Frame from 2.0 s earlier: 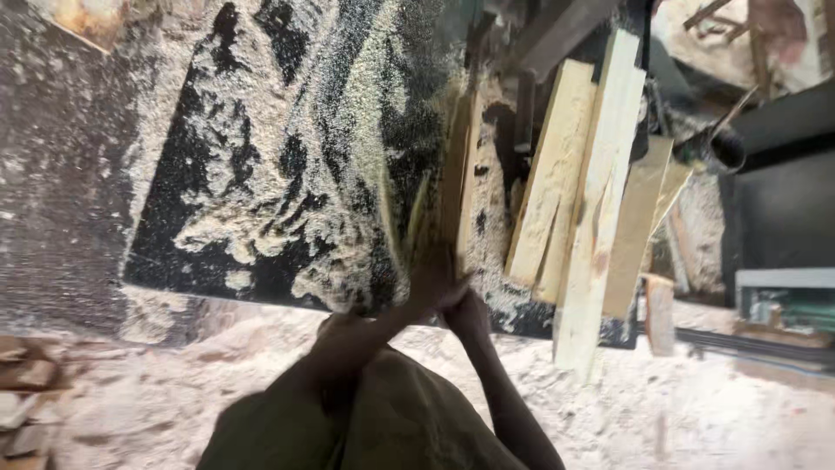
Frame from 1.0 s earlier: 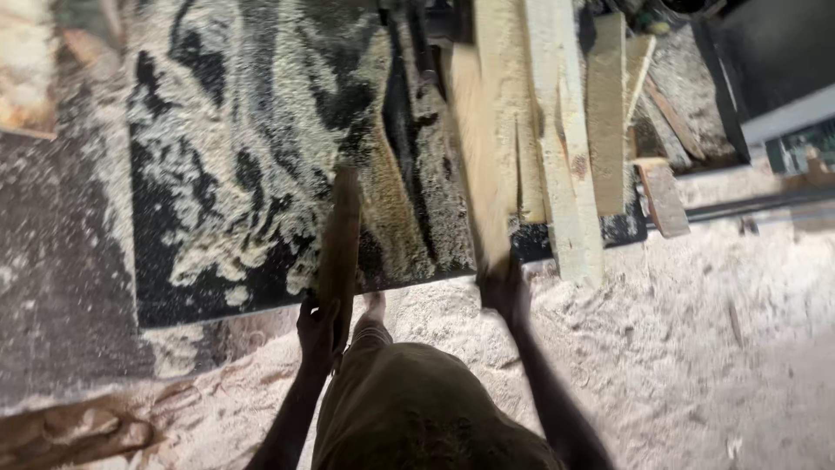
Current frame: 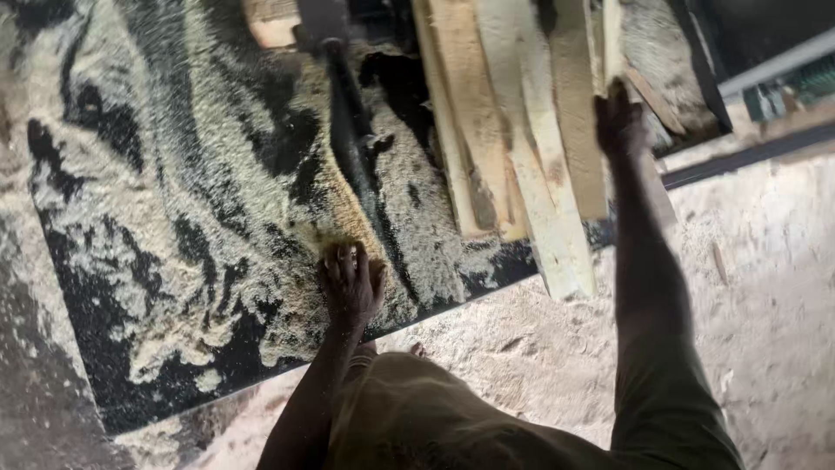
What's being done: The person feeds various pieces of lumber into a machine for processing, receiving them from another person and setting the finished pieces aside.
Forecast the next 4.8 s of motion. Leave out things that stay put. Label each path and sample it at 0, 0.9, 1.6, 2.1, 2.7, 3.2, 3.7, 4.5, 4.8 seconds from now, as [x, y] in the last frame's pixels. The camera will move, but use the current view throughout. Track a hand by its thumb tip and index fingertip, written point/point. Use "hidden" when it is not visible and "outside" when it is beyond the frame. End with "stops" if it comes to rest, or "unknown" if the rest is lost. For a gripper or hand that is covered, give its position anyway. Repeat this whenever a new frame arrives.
thin tapered wood offcut: [613, 46] [609, 93] stops
wide flared timber slab: hidden hidden [268, 135] [268, 135] [306, 92] [316, 116] [336, 168] [352, 253] [254, 162]
left hand: [384, 270]/[356, 242] [385, 274]/[354, 251] [384, 269]/[341, 244] [390, 269]/[358, 243] [379, 144]/[324, 115] [387, 196]/[327, 163] [396, 256]/[335, 221] [403, 348]/[389, 335] [260, 228]/[243, 220]
right hand: [594, 98]/[617, 78] [395, 284]/[398, 261] [398, 270]/[397, 252] [397, 204]/[409, 170] [324, 88]/[367, 43] [336, 140]/[383, 97] [343, 200]/[395, 158] [461, 333]/[486, 297] [447, 348]/[475, 303]

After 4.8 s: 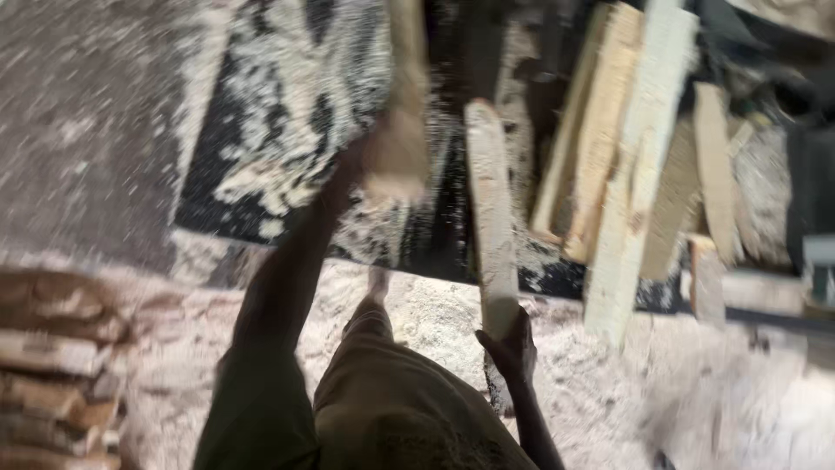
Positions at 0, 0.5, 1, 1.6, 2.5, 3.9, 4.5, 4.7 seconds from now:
narrow bark-edged timber: hidden hidden hidden [476, 23] [482, 45] [471, 141] [438, 195] [396, 117]
wide flared timber slab: [402, 98] [333, 20] stops
pale plank with bark end: [493, 235] [603, 209] [655, 177] [648, 173] stops
pale rough-sawn plank: hidden hidden hidden hidden hidden [496, 141] [500, 210] [491, 202]
left hand: [375, 153]/[360, 143] [391, 229]/[363, 198] [397, 232]/[366, 196] [382, 230]/[356, 199] [525, 99]/[482, 64] [479, 221]/[457, 192] [438, 276]/[422, 267] [392, 123]/[360, 103]
right hand: [476, 333]/[516, 308] [551, 313]/[600, 298] [597, 236]/[654, 236] [444, 278]/[450, 241] [464, 135]/[509, 114] [433, 283]/[476, 256] [489, 353]/[537, 322] [483, 322]/[535, 291]

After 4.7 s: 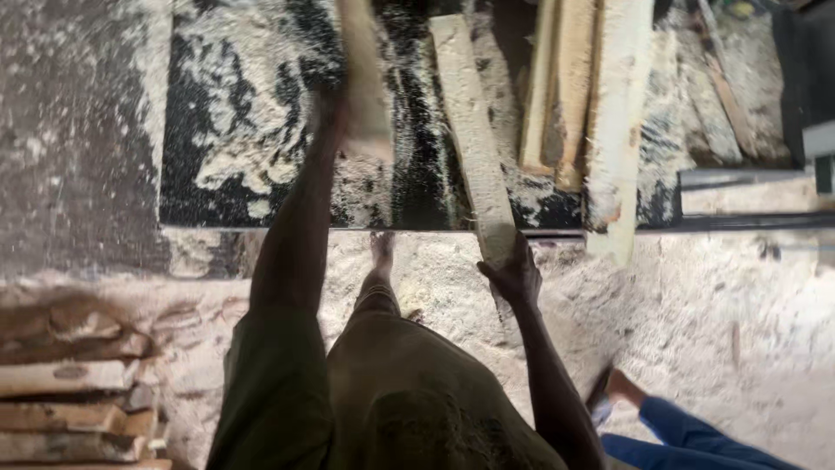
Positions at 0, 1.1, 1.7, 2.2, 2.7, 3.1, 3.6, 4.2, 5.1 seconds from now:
narrow bark-edged timber: [363, 72] outside outside outside outside outside outside outside outside
wide flared timber slab: outside outside [458, 21] [442, 65] [422, 193] [413, 117] outside stops
pale rough-sawn plank: [472, 150] [576, 59] stops
pale plank with brown edge: hidden hidden hidden hidden [467, 156] [499, 185] [628, 124] [637, 73] [637, 73]
left hand: [358, 78]/[324, 63] [366, 167]/[329, 142] [470, 72]/[436, 53] [449, 159]/[414, 124] [434, 294]/[416, 277] [369, 163]/[364, 158] [361, 183]/[331, 151] [353, 197]/[323, 167] [486, 17]/outside
right hand: [477, 270]/[526, 235] [478, 112]/[509, 73] [445, 40]/[485, 20] [437, 128]/[476, 108] [477, 251]/[485, 245] [489, 309]/[529, 279] [573, 232]/[616, 225] [521, 171]/[565, 134] [443, 57]/[484, 39]

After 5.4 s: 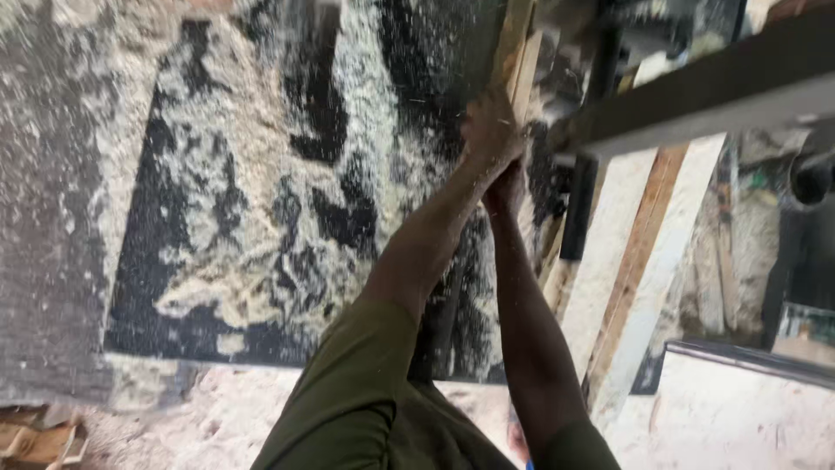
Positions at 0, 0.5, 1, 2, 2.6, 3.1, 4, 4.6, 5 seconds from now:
narrow bark-edged timber: [509, 72] [499, 115] [504, 174] [418, 336] [315, 154] [315, 154] [315, 154] hidden hidden
long cream plank: hidden hidden [530, 127] [492, 301] [494, 362] [591, 315] [660, 276] stops
reddish timber slab: hidden hidden hidden hidden hidden hidden [507, 133] [528, 71] [545, 41]
left hand: [531, 139]/[493, 89] [509, 186]/[477, 136] [499, 241]/[469, 197] [426, 367]/[408, 334] [477, 342]/[458, 313] [567, 333]/[557, 305] [308, 280]/[285, 268] [498, 165]/[477, 137] [548, 99]/[513, 60]
right hand: [483, 152]/[517, 141] [461, 207]/[506, 189] [446, 266]/[491, 247] [485, 423]/[500, 391] outside/[516, 463] [524, 444]/[560, 423] [477, 346]/[516, 327] [493, 139]/[562, 115] [500, 140]/[561, 128]

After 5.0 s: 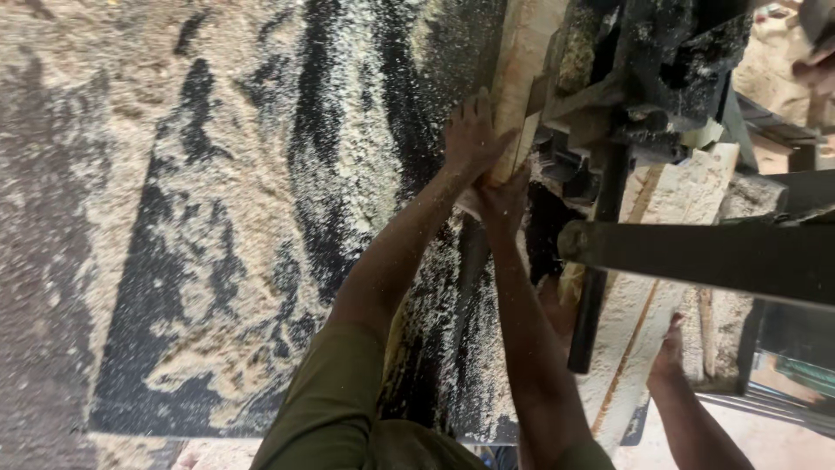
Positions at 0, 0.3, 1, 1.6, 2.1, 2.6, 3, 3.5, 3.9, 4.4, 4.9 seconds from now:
reddish timber slab: [519, 85] [514, 94] [501, 197] [460, 372] [424, 429] outside outside outside stops
pink plank: hidden hidden hidden [481, 293] [459, 322] [474, 356] [476, 352] [528, 323] [664, 277] [656, 289] [656, 289]
left hand: [517, 132]/[484, 92] [511, 152]/[483, 116] [482, 229]/[457, 197] [438, 370]/[409, 323] [404, 404]/[384, 371] [386, 389]/[378, 364] [317, 123]/[271, 107] [368, 321]/[337, 280] [371, 318]/[336, 275] [355, 325]/[318, 285] [353, 320]/[317, 281]
right hand: [471, 167]/[528, 159] [464, 184]/[510, 183] [436, 268]/[498, 259] [411, 403]/[452, 373] [456, 398]/[448, 378] [435, 417]/[479, 392] [443, 413]/[483, 393] [488, 387]/[519, 370] [598, 327]/[654, 318] [468, 343]/[505, 322] [466, 346]/[501, 324]

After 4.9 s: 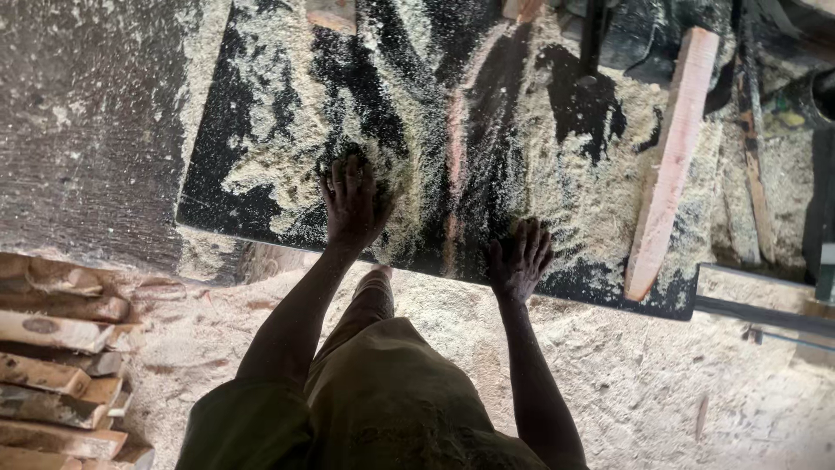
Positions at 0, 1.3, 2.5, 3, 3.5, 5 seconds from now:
curved bark-edged slab: [524, 10] [503, 48] [490, 93] [455, 180] [398, 17] [398, 17]
long pinkish plank: hidden hidden [518, 85] [501, 202] [523, 229] [673, 145]
left hand: [391, 197]/[362, 160] [523, 77]/[503, 32] [494, 188]/[480, 140] [470, 286]/[438, 257] [581, 51]/outside [372, 243]/[353, 214]
right hand: [494, 241]/[524, 219] [490, 125]/[531, 110] [459, 229]/[495, 212] [521, 329]/[515, 314] [495, 320]/[541, 293] [505, 67]/[538, 47]

